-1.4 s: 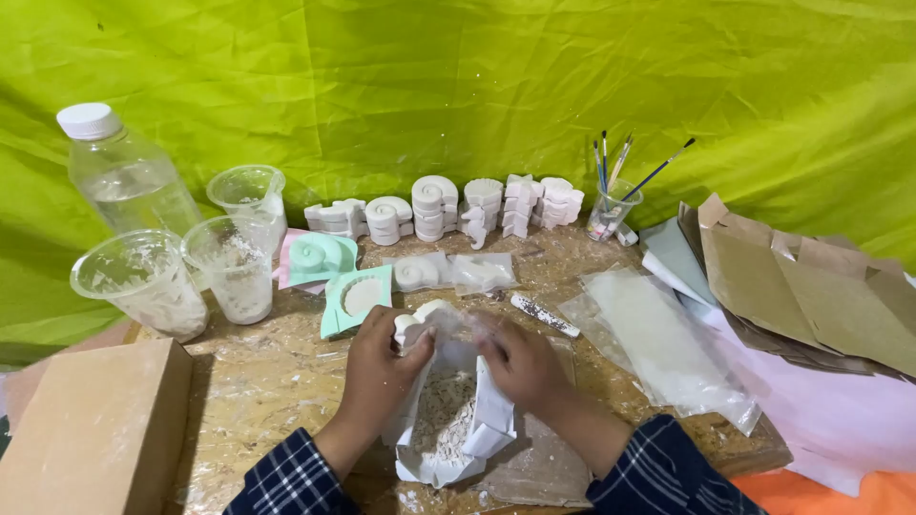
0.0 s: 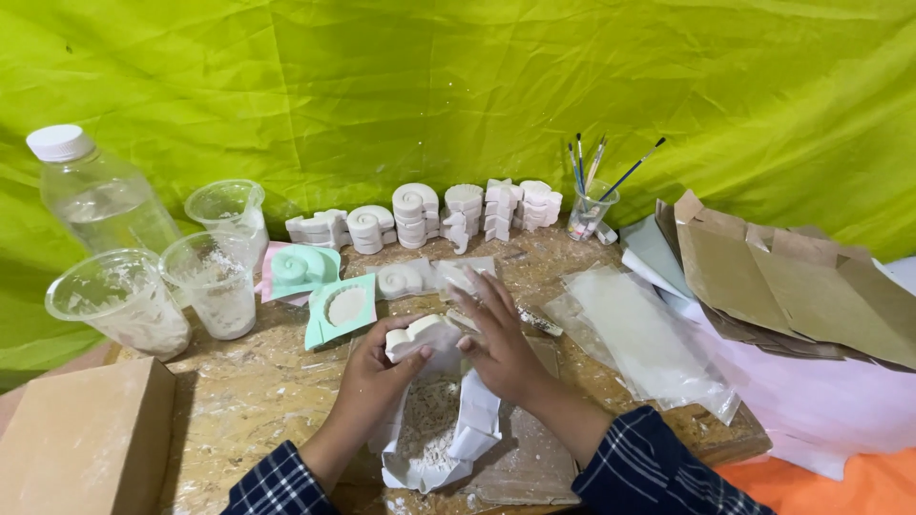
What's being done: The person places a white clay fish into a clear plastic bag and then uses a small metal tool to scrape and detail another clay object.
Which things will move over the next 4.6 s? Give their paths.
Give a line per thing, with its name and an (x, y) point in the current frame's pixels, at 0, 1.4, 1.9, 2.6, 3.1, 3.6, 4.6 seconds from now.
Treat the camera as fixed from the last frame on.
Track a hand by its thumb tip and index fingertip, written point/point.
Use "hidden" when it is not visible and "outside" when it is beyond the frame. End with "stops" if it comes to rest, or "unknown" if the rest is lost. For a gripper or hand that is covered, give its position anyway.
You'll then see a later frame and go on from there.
white clay fish: (424, 336) (419, 341) (419, 350) (424, 352) (433, 354) (440, 364) (415, 338)
left hand: (428, 351)/(423, 322) (426, 358)/(416, 333) (432, 370)/(427, 339) (436, 374)/(426, 338) (442, 374)/(429, 330) (445, 375)/(435, 335) (419, 361)/(400, 342)
right hand: (459, 340)/(450, 287) (468, 364)/(444, 356) (454, 380)/(431, 334) (443, 393)/(445, 351) (450, 392)/(449, 351) (483, 363)/(473, 332) (470, 351)/(465, 287)

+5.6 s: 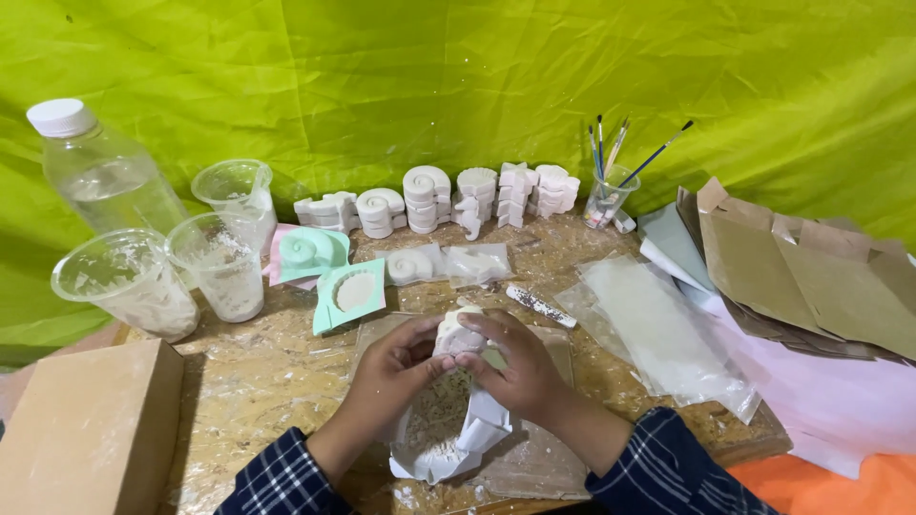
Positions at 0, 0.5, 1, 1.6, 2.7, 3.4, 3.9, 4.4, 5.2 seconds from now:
white clay fish: (458, 333) (464, 349) (462, 351) (438, 333) (435, 351) (427, 340) stops
left hand: (449, 365)/(449, 319) (457, 374)/(461, 334) (458, 372)/(461, 334) (442, 357)/(416, 309) (428, 357)/(411, 310) (424, 334)/(404, 306) stops
right hand: (464, 360)/(462, 316) (503, 330)/(473, 304) (513, 356)/(472, 333) (510, 321)/(514, 324) (494, 332)/(492, 296) (501, 353)/(473, 328) (478, 373)/(456, 334) (480, 368)/(462, 339) (474, 346)/(458, 299)

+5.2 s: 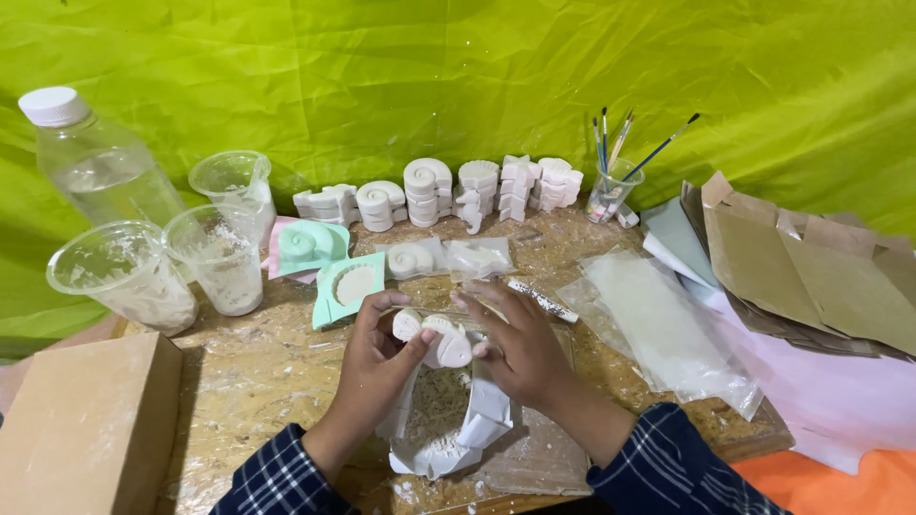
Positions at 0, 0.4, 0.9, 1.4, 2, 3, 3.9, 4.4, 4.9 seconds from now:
white clay fish: (434, 338) (436, 336) (448, 344) (452, 346) (461, 384) (449, 374) (438, 355) stops
left hand: (430, 332)/(412, 303) (437, 353)/(412, 302) (450, 362)/(426, 307) (448, 366)/(427, 328) (452, 389)/(452, 353) (439, 370)/(438, 320) (437, 363)/(422, 311) (441, 370)/(433, 338) (445, 364)/(443, 332)
right hand: (475, 343)/(459, 295) (473, 362)/(462, 304) (464, 357)/(453, 314) (496, 335)/(477, 310) (512, 381)/(466, 374) (487, 366)/(471, 338) (483, 346)/(491, 334) (469, 373)/(454, 321) (481, 351)/(473, 317)

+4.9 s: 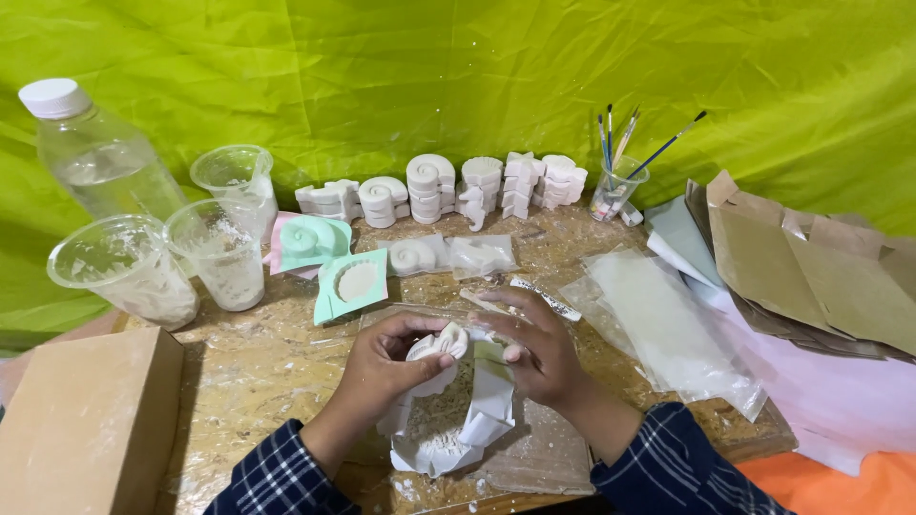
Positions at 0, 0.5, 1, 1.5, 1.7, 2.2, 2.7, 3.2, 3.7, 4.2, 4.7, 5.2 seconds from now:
white clay fish: (439, 352) (435, 355) (445, 351) (458, 351) (459, 354) (456, 354) (456, 345) (440, 316) (420, 309) (446, 328) (438, 321) (463, 340)
clear plastic bag: hidden hidden hidden hidden hidden hidden hidden hidden (648, 312) (618, 298) (451, 388) (458, 430)
left hand: (449, 362)/(447, 330) (455, 359)/(451, 321) (460, 371)/(447, 311) (456, 369)/(454, 348) (458, 372)/(455, 352) (451, 373)/(451, 348) (460, 366)/(454, 341) (432, 334)/(424, 317) (414, 311)/(408, 268) (427, 324)/(460, 337) (447, 346)/(444, 348) (461, 367)/(461, 371)
right hand: (486, 350)/(477, 316) (481, 371)/(450, 339) (465, 360)/(457, 338) (525, 337)/(503, 309) (528, 334)/(493, 307) (499, 320)/(502, 301) (494, 330)/(459, 302) (508, 291)/(506, 260) (664, 345)/(663, 321) (647, 286)/(637, 279) (439, 453)/(440, 420) (470, 301)/(451, 310)

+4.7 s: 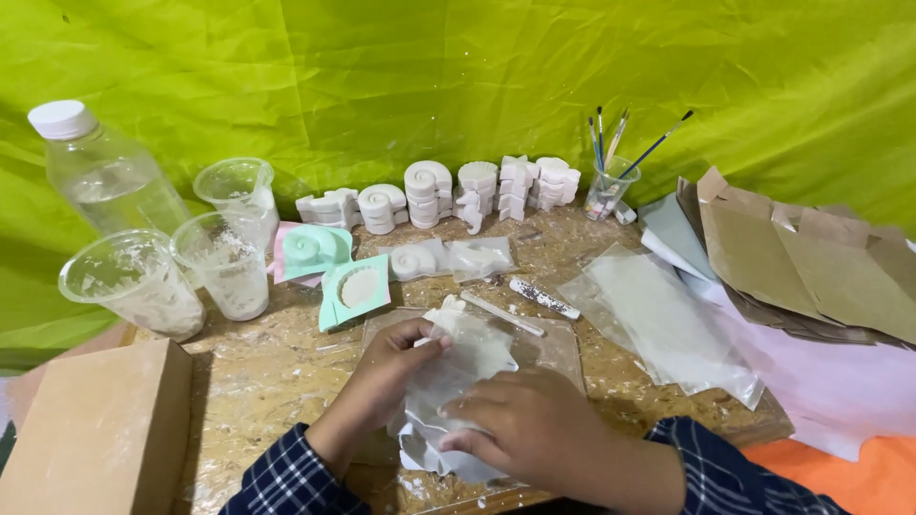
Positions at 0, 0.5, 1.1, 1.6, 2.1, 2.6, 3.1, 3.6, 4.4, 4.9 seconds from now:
white clay fish: (441, 320) (465, 338) (514, 252) (505, 308) (498, 348) (518, 348) (511, 283) (481, 309) stops
clear plastic bag: (455, 383) (463, 424) (447, 407) (446, 414) (457, 416) (465, 419) (481, 425) (483, 420) (480, 421) (472, 422)
left hand: (450, 344)/(448, 346) (465, 363)/(464, 367) (440, 337)/(424, 306) (447, 353)/(440, 301) (440, 336)/(452, 333) (430, 331)/(419, 351) (456, 357)/(448, 363) (461, 354)/(455, 365) (460, 357)/(458, 364) (453, 346)/(448, 355)
right hand: (446, 446)/(446, 415) (470, 300)/(453, 309) (525, 253)/(514, 250) (505, 291)/(482, 294) (495, 343)/(479, 345) (516, 345)/(491, 335) (523, 273)/(508, 260) (481, 303)/(475, 282) (480, 303)/(470, 295) (482, 305)/(471, 292)

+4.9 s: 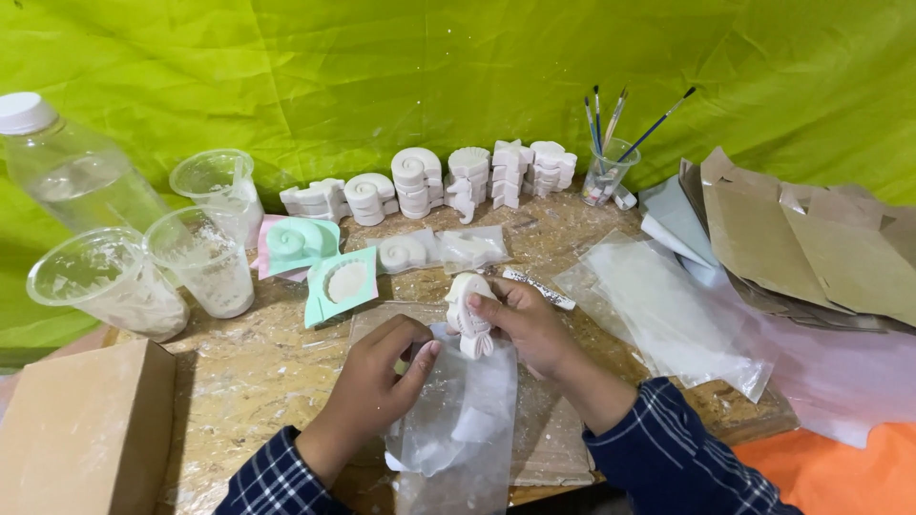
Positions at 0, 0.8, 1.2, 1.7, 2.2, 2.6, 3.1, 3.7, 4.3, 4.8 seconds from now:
white clay fish: (468, 312) (460, 323) (465, 342) (466, 339) (460, 360) (454, 379) (462, 337) (431, 321) (448, 329) (452, 356)
clear plastic bag: (457, 426) (445, 422) (443, 424) (465, 421) (461, 427) (439, 429) (441, 416) (438, 404) (476, 408) (471, 417)
left hand: (436, 347)/(432, 356) (436, 342)/(435, 343) (434, 337)/(432, 343) (426, 333)/(422, 348) (423, 331)/(418, 350) (426, 331)/(422, 349) (445, 355)/(435, 303) (419, 329)/(414, 300) (411, 321)/(422, 318) (408, 318)/(413, 332)
right hand: (469, 302)/(459, 288) (457, 318)/(454, 318) (452, 332)/(446, 332) (455, 323)/(458, 311) (447, 343)/(438, 335) (439, 359)/(432, 357) (455, 315)/(451, 306) (469, 303)/(470, 309) (454, 334)/(447, 303) (457, 343)/(441, 328)

